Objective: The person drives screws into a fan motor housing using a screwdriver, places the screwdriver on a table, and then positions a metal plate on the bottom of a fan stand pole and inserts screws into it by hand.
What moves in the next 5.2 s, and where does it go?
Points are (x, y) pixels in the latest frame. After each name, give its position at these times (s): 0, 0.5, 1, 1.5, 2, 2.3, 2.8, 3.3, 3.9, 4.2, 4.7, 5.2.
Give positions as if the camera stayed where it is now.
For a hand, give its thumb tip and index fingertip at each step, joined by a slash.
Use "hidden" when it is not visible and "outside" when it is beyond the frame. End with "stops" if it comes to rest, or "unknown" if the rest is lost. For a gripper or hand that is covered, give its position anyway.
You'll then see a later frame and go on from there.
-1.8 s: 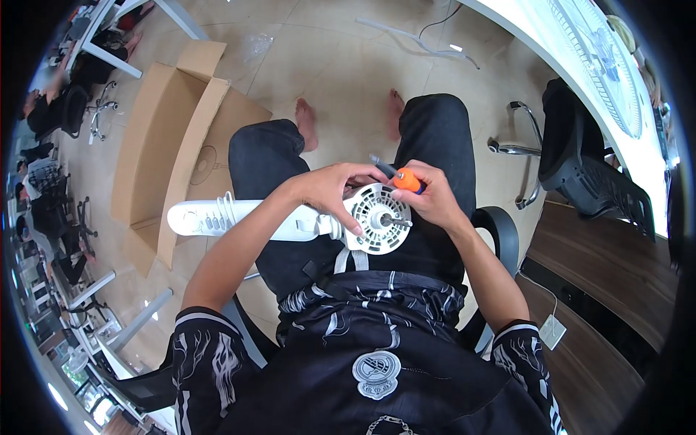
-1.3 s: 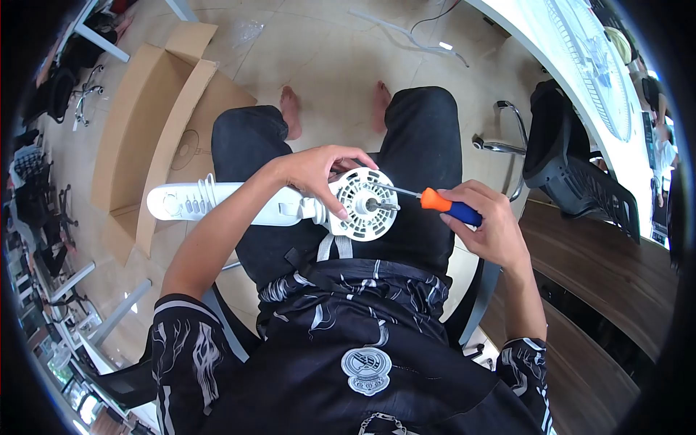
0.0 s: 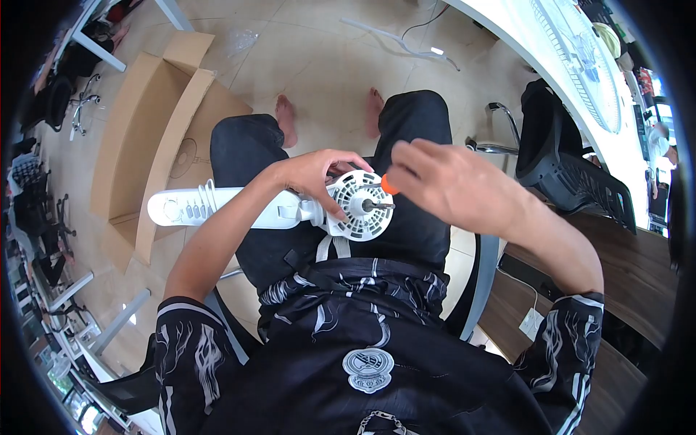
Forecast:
orange and blue screwdriver: (389, 184) (393, 174) (392, 174) (390, 176) (392, 174) (390, 179) (392, 176) (389, 176) (395, 177) (397, 181) (508, 85) outside
right hand: (414, 193)/(408, 177) (411, 175)/(422, 142) (410, 174)/(425, 142) (399, 174)/(416, 137) (401, 172)/(417, 140) (392, 180)/(415, 143) (407, 179)/(422, 141) (403, 175)/(419, 141) (399, 175)/(420, 143) (398, 168)/(422, 151) (532, 99)/(502, 88) outside

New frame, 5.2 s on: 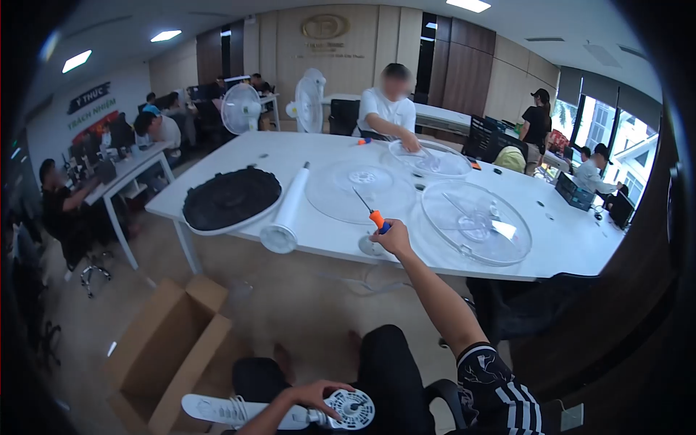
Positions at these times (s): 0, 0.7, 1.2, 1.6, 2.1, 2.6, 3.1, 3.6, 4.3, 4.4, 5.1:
orange and blue screwdriver: (376, 217) (361, 214) (364, 211) (362, 214) (368, 212) (359, 352) (351, 365) (355, 359) (346, 372) stops
white fan motor housing with control column: (304, 417) (304, 416) (304, 415) (306, 415) (304, 414) (310, 412) (310, 412) (310, 412) (321, 412) stops
small metal screw: hidden hidden hidden hidden hidden (340, 372) (338, 382) (335, 382) (347, 409) stops
left hand: (338, 418)/(355, 393) (336, 416)/(354, 391) (335, 415)/(353, 390) (335, 414)/(352, 389) (333, 414)/(352, 388) (328, 369)/(332, 368) (335, 385)/(336, 381) (333, 391)/(333, 384) (342, 409)/(340, 401) stops
right hand: (368, 236)/(376, 234) (367, 231)/(371, 219) (368, 228)/(375, 215) (368, 231)/(373, 219) (357, 235)/(365, 231) (345, 374)/(356, 370) (338, 383)/(347, 381) (339, 380)/(351, 379) stops

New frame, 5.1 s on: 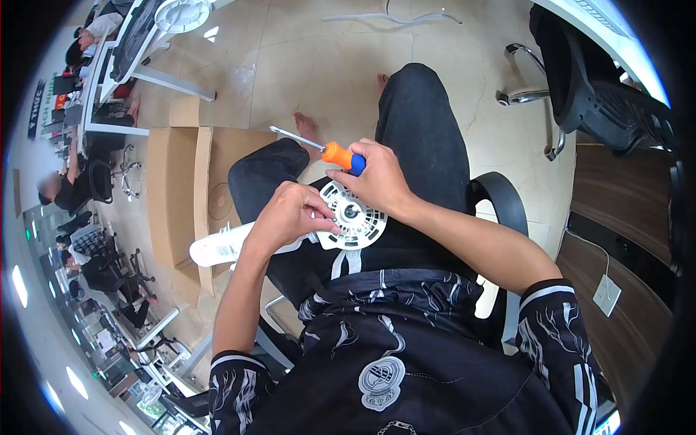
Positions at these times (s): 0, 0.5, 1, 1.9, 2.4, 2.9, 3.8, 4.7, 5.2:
orange and blue screwdriver: (336, 154) (339, 151) (344, 149) (340, 268) (325, 249) (327, 245) (286, 245) (271, 266) (312, 237)
white fan motor housing with control column: (322, 231) (313, 224) (307, 225) (312, 232) (309, 234) (311, 234) (315, 232) stops
left hand: (333, 231)/(331, 213) (331, 236)/(333, 216) (330, 246)/(310, 169) (330, 261)/(323, 229) (330, 261)/(312, 218) (329, 259)/(313, 220) (330, 258)/(314, 223) (329, 260)/(312, 200) (327, 258)/(313, 200)
right hand: (331, 175)/(347, 161) (332, 174)/(347, 161) (331, 172)/(349, 162) (371, 285)/(352, 265) (351, 259)/(334, 243) (354, 256)/(336, 238) (296, 237)/(270, 201) (285, 275)/(265, 242) (331, 229)/(319, 192)

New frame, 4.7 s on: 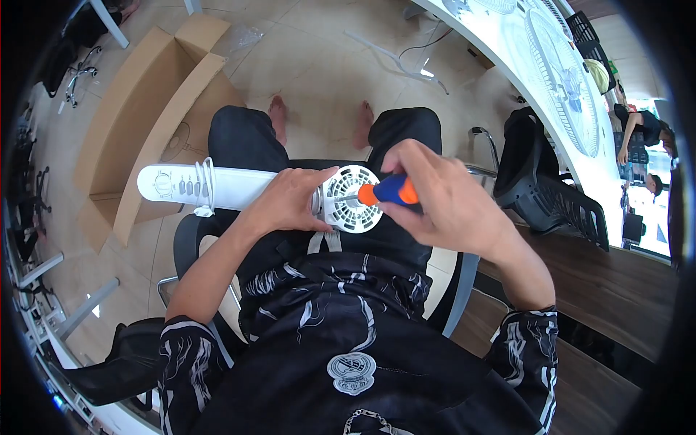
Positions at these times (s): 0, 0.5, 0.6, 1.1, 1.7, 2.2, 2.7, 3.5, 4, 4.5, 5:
orange and blue screwdriver: (371, 194) (378, 191) (379, 191) (377, 193) (373, 190) (376, 190) (373, 194) (394, 190) (386, 198) (390, 190) (400, 174)
white fan motor housing with control column: (318, 199) (316, 199) (315, 200) (287, 194) (291, 195) (295, 195) (297, 194) (304, 195) (312, 199) (278, 191) (300, 186)
left hand: (327, 230)/(339, 168) (325, 228)/(337, 168) (325, 227)/(337, 167) (286, 218)/(294, 181) (306, 214)/(311, 181) (310, 220)/(311, 182) (310, 220)/(311, 181) (318, 226)/(317, 179) (331, 235)/(338, 169) (344, 235)/(354, 163) (385, 208)/(381, 164)
right hand: (377, 207)/(391, 167) (402, 188)/(416, 155) (407, 192)/(416, 158) (400, 192)/(412, 168) (389, 186)/(409, 156) (394, 189)/(419, 159) (381, 196)/(408, 163) (404, 191)/(421, 154) (396, 210)/(410, 172) (389, 195)/(417, 153) (402, 176)/(420, 150)

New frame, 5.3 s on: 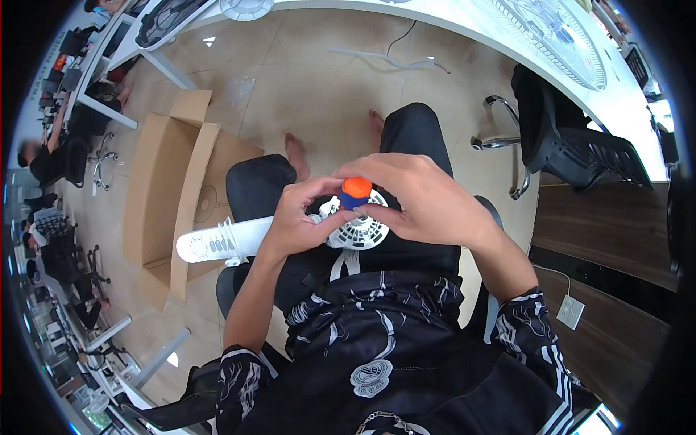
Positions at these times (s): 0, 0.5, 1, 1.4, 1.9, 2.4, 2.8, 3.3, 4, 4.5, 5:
orange and blue screwdriver: (353, 196) (360, 200) (366, 204) (360, 214) (350, 225) (344, 233) (344, 240) (341, 241) (372, 206) (363, 201) (356, 203)
white fan motor housing with control column: (278, 232) (280, 232) (279, 234) (314, 229) stops
left hand: (355, 219)/(347, 188) (361, 225)/(354, 184) (361, 236)/(351, 181) (342, 252)/(332, 198) (338, 256)/(335, 197) (339, 258)/(332, 201) stops
right hand: (362, 217)/(355, 177) (356, 230)/(370, 192) (363, 221)/(367, 194) (369, 211)/(385, 183) (368, 224)/(376, 199) (363, 241)/(363, 213) (362, 251)/(357, 227) (352, 247)/(360, 223) (399, 212)/(396, 192) (387, 191)/(383, 167) (371, 191)/(375, 160)

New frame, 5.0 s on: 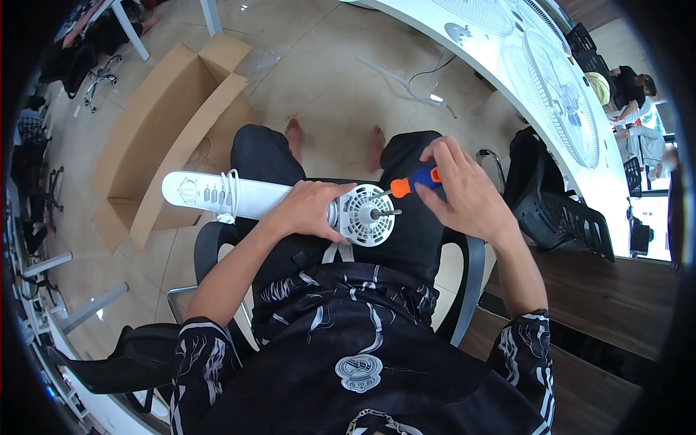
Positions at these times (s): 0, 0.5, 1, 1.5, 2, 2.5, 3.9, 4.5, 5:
orange and blue screwdriver: (401, 187) (399, 194) (402, 190) (405, 186) (401, 188) (412, 184) (426, 214) (424, 212) (429, 211)
right hand: (418, 181)/(432, 157) (407, 203)/(420, 177) (415, 182)/(430, 163) (423, 180)/(438, 163) (413, 190)/(427, 168) (424, 188)/(434, 168) (451, 230)/(449, 212) (436, 215)/(447, 198) (445, 188)/(467, 202)

